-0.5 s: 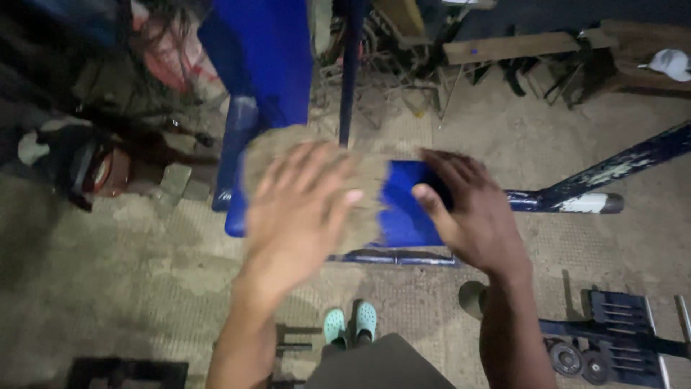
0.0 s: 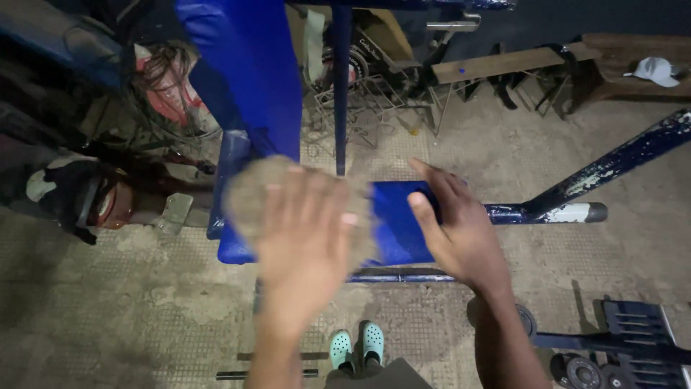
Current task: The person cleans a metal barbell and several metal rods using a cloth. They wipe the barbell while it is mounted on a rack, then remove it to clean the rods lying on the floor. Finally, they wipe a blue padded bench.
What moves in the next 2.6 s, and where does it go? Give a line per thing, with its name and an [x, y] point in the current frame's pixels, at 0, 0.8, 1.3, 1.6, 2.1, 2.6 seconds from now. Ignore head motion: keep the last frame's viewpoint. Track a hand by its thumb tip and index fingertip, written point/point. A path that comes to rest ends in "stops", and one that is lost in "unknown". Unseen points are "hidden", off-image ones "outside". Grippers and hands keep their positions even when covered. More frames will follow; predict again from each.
brown cloth: [300, 211] [259, 211] [387, 183] [400, 199] [417, 279] [482, 249]
left hand: [341, 210]/[333, 183] [284, 200]/[280, 175] [435, 230]/[430, 180] [427, 256]/[436, 234] [404, 247]/[418, 249] [477, 247]/[467, 229]
right hand: [407, 198]/[411, 161] [422, 184]/[420, 159] [449, 187]/[446, 167] [424, 254]/[437, 224] [433, 279]/[446, 259] [495, 251]/[496, 249]

